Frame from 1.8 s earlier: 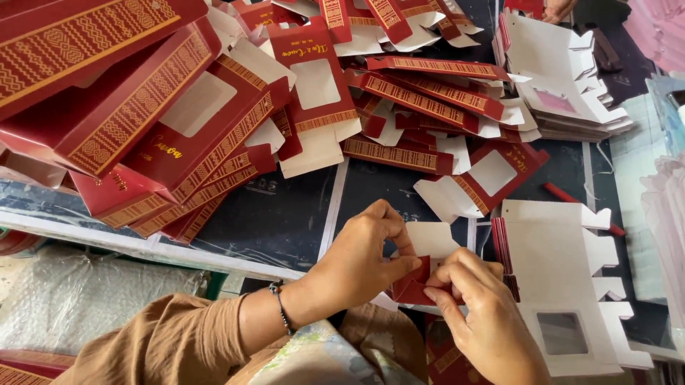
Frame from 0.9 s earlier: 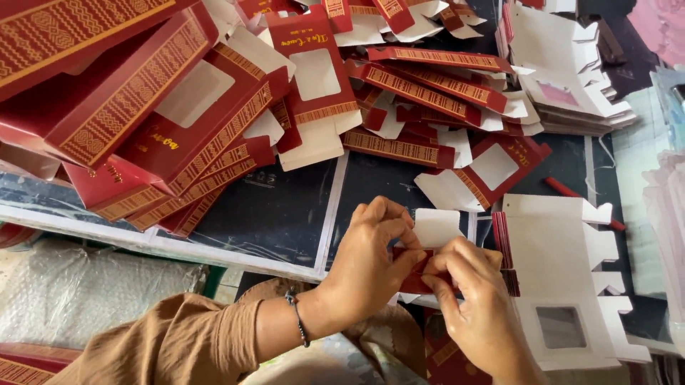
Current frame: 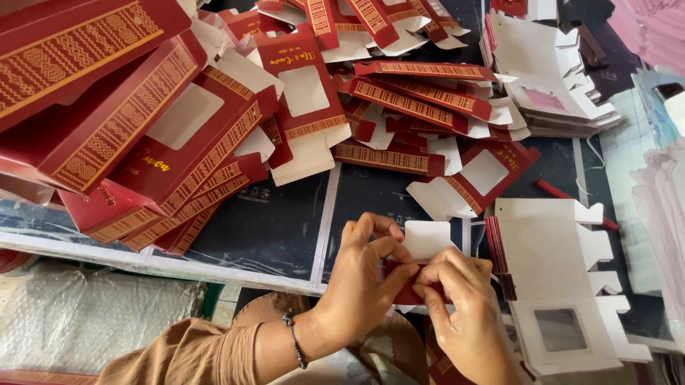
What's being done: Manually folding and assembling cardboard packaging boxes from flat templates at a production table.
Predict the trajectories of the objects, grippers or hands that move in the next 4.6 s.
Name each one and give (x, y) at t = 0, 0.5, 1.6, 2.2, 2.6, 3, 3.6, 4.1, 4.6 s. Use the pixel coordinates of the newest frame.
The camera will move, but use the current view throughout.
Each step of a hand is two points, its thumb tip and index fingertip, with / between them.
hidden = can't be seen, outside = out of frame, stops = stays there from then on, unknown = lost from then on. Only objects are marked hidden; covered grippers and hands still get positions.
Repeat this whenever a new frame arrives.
red cardboard window box with gold pattern: (413, 278) (411, 279) (419, 281) (422, 294) (411, 282) (407, 284) (405, 289) stops
left hand: (411, 262)/(408, 267) (412, 264)/(408, 268) (398, 277)/(410, 275) (398, 263)/(420, 258) (399, 254)/(410, 252) (405, 305)/(402, 261) (404, 297)/(398, 270) (401, 290)/(401, 266) (402, 289)/(400, 262)
right hand: (425, 282)/(424, 295) (421, 283)/(420, 296) (442, 288)/(457, 255) (441, 300)/(459, 285) (421, 300)/(427, 282) (413, 307)/(415, 300) (433, 279)/(426, 254) (424, 274)/(411, 249) (427, 279)/(413, 255)

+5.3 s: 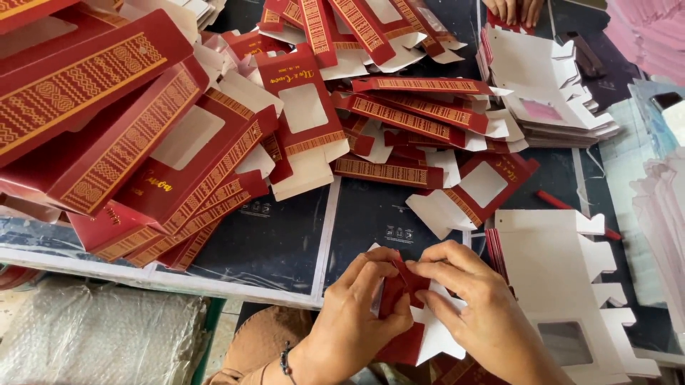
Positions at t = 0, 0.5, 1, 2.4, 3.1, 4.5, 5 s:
red cardboard window box with gold pattern: (405, 305) (406, 304) (394, 298) (377, 301) (388, 304) (392, 295) (386, 295)
left hand: (403, 298)/(395, 274) (401, 297)/(414, 265) (384, 288)/(397, 275) (387, 291)/(378, 290) (386, 282)/(380, 288) (397, 276)/(392, 279) (398, 275)/(397, 284)
right hand: (422, 292)/(409, 269) (419, 319)/(424, 302) (411, 298)/(419, 306) (388, 307)/(398, 314) (391, 315)/(399, 316) (402, 297)/(404, 305) (402, 296)/(404, 304)

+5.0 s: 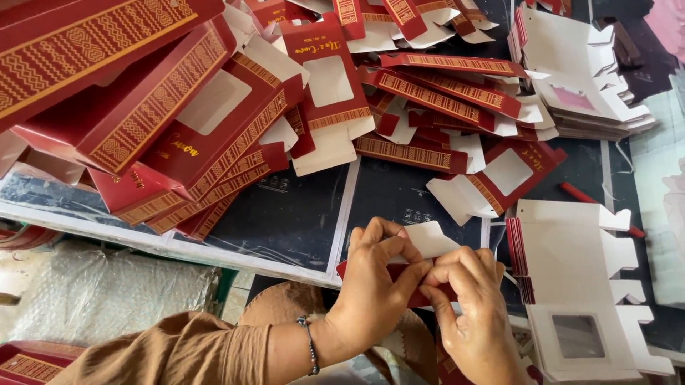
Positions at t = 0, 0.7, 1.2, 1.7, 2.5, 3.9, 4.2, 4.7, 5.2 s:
red cardboard window box with gold pattern: (412, 280) (428, 276) (427, 292) (425, 306) (424, 307) (420, 300) (421, 302) (424, 308) (427, 308)
left hand: (425, 261)/(424, 269) (422, 320)/(419, 275) (397, 304)/(419, 284) (401, 299)/(425, 291) (441, 366)/(437, 287) (438, 363)/(420, 270) (438, 365)/(419, 272) (440, 377)/(421, 280) (443, 375)/(424, 279)
right hand: (428, 282)/(430, 291) (455, 278)/(468, 253) (497, 275)/(477, 251) (428, 298)/(425, 286) (439, 284)/(449, 281) (437, 293)/(427, 267) (438, 301)/(436, 285) (443, 300)/(441, 294) (433, 295)/(438, 301)

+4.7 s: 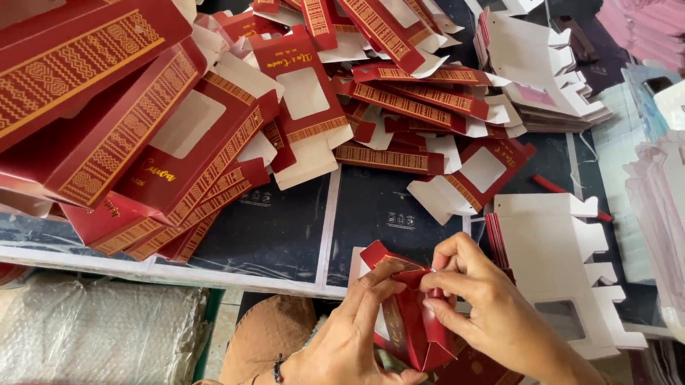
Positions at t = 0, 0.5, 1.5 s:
left hand: (427, 377)/(403, 283) (430, 375)/(407, 282) (428, 368)/(429, 272)

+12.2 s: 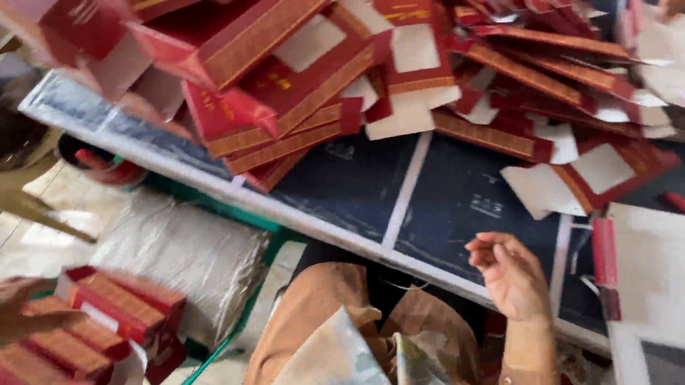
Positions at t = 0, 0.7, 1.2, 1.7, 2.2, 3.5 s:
red cardboard window box with gold pattern: (413, 53) (412, 89) (455, 267) (554, 300) (559, 220) (510, 186)
right hand: (497, 248)/(481, 239) (498, 249)/(480, 240) (489, 261)/(491, 227) (521, 326)/(550, 238) (618, 293)/(575, 197) (512, 214)/(495, 185)

